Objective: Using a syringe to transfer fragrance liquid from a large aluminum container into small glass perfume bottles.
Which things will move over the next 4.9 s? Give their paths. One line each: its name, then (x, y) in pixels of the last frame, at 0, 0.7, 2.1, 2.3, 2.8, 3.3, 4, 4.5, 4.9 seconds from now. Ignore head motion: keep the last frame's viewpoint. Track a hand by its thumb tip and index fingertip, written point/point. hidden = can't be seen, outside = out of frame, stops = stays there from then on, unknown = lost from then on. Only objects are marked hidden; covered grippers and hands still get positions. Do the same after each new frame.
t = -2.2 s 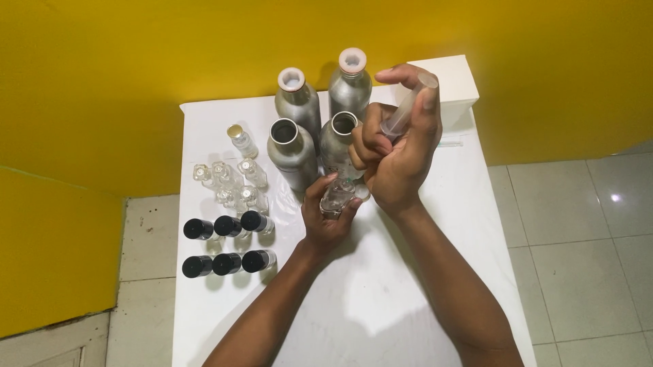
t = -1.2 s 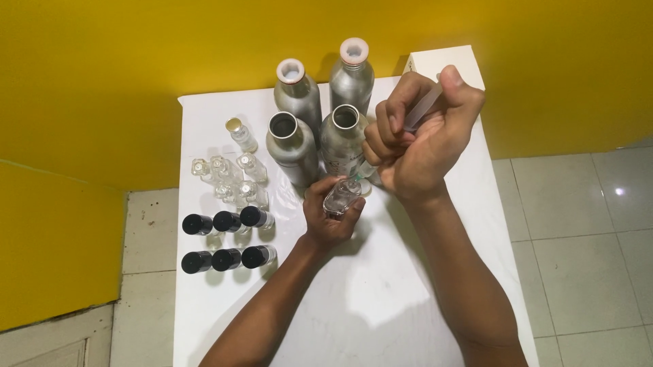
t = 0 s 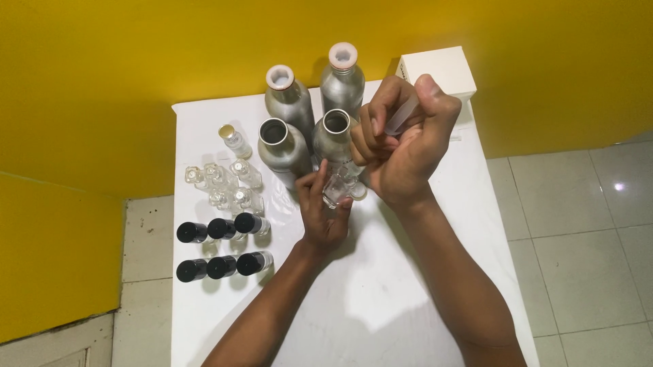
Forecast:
clear plastic syringe with green needle: (389, 134) (377, 132) (365, 135) (363, 134) (382, 132) (389, 133) stops
small square glass perfume bottle: (338, 188) (335, 197) (330, 199) (330, 197) stops
left hand: (347, 197)/(325, 164) (350, 199)/(327, 178) stops
right hand: (435, 83)/(388, 130) (417, 78)/(374, 131) (407, 97)/(350, 90) (396, 99)/(339, 114) (439, 84)/(376, 141) (437, 88)/(392, 142) (426, 84)/(387, 136) (425, 87)/(388, 135) (421, 90)/(384, 135)

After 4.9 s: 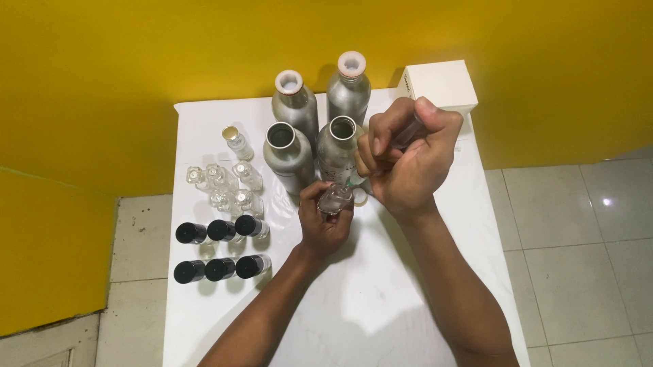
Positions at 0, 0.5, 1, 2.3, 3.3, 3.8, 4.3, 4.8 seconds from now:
clear plastic syringe with green needle: (397, 143) (395, 144) (391, 144) (360, 151) (373, 148) (385, 144) (396, 147) (415, 140)
left hand: (349, 201)/(328, 184) (349, 202)/(329, 185) (351, 198)/(333, 186) (349, 199)/(323, 187) (353, 200)/(342, 203) (352, 206)/(338, 200) (353, 207)/(339, 200) (356, 206)/(344, 198)
right hand: (430, 104)/(392, 147) (426, 106)/(388, 149) (419, 104)/(373, 150) (360, 117)/(337, 121) (397, 124)/(342, 122) (420, 120)/(376, 143) (428, 112)/(390, 150) (453, 106)/(412, 145)

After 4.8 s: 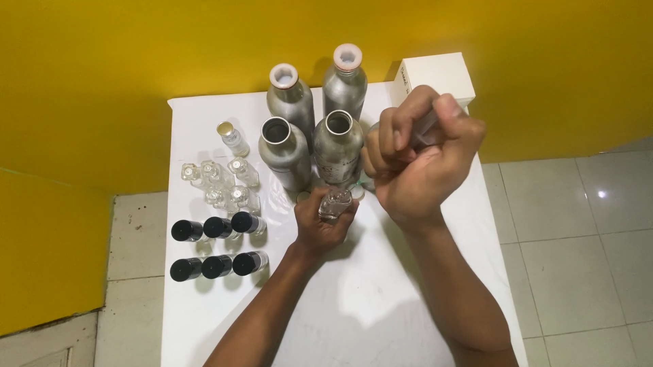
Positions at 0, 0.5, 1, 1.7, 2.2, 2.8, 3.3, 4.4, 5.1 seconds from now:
clear plastic syringe with green needle: (414, 140) (534, 112) (506, 112) (433, 112) (429, 102) (467, 93) (461, 96) (431, 111) (427, 101)
left hand: (354, 204)/(341, 196) (352, 203)/(341, 197) (354, 203)/(343, 198) (356, 199)/(344, 199) (354, 196)/(342, 198) (352, 194)/(343, 196) (352, 197)/(342, 191) (350, 189)/(342, 191) (349, 190)/(341, 190)
right hand: (453, 104)/(411, 144) (632, 107)/(547, 103) (572, 99)/(512, 110) (454, 82)/(445, 115) (442, 89)/(419, 100) (502, 78)/(465, 79) (508, 72)/(471, 103) (457, 102)/(414, 110) (440, 91)/(398, 81)

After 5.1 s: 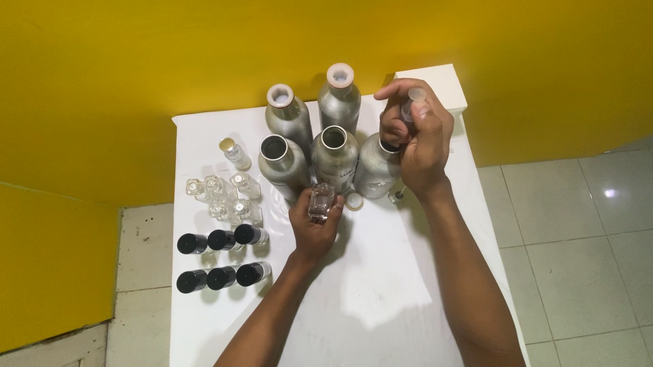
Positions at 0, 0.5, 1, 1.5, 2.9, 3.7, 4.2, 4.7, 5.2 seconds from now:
right hand: (418, 105)/(380, 95) (419, 100)/(380, 87) (417, 101)/(386, 99) (407, 98)/(373, 86) (413, 100)/(386, 66) (416, 101)/(393, 60) (418, 97)/(390, 66) (418, 92)/(411, 73) (427, 96)/(399, 67)

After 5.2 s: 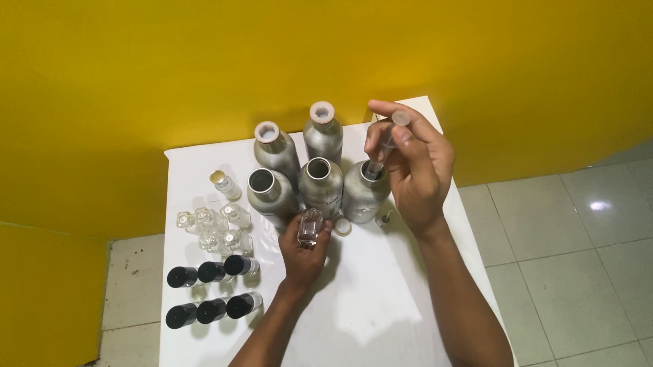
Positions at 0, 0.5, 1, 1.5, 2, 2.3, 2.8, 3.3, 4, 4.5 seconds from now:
clear plastic syringe with green needle: (387, 146) (383, 146) (391, 145) (395, 143) stops
right hand: (400, 132)/(374, 104) (399, 126)/(370, 124) (409, 123)/(382, 118) (419, 123)/(389, 114) (423, 125)/(392, 113) (423, 128)/(396, 114) (424, 129)/(387, 122) (431, 132)/(396, 114) (432, 131)/(399, 109) (429, 129)/(399, 107)

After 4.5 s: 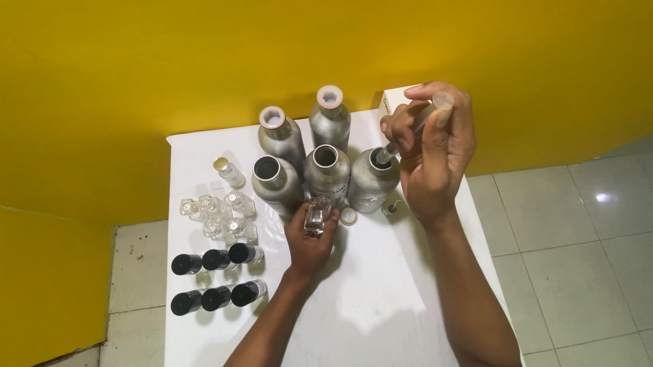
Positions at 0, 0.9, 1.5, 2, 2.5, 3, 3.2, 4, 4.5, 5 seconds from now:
clear plastic syringe with green needle: (412, 128) (413, 130) (415, 130) (412, 131) (414, 133) (431, 128) (431, 119) (385, 118) (411, 112) (474, 107)
right hand: (446, 113)/(414, 90) (450, 113)/(418, 91) (453, 117)/(425, 85) (451, 119)/(421, 88) (435, 124)/(417, 99) (465, 123)/(443, 81) (413, 137)/(462, 56) (369, 134)/(386, 107) (385, 131)/(402, 109) (447, 109)/(466, 88)

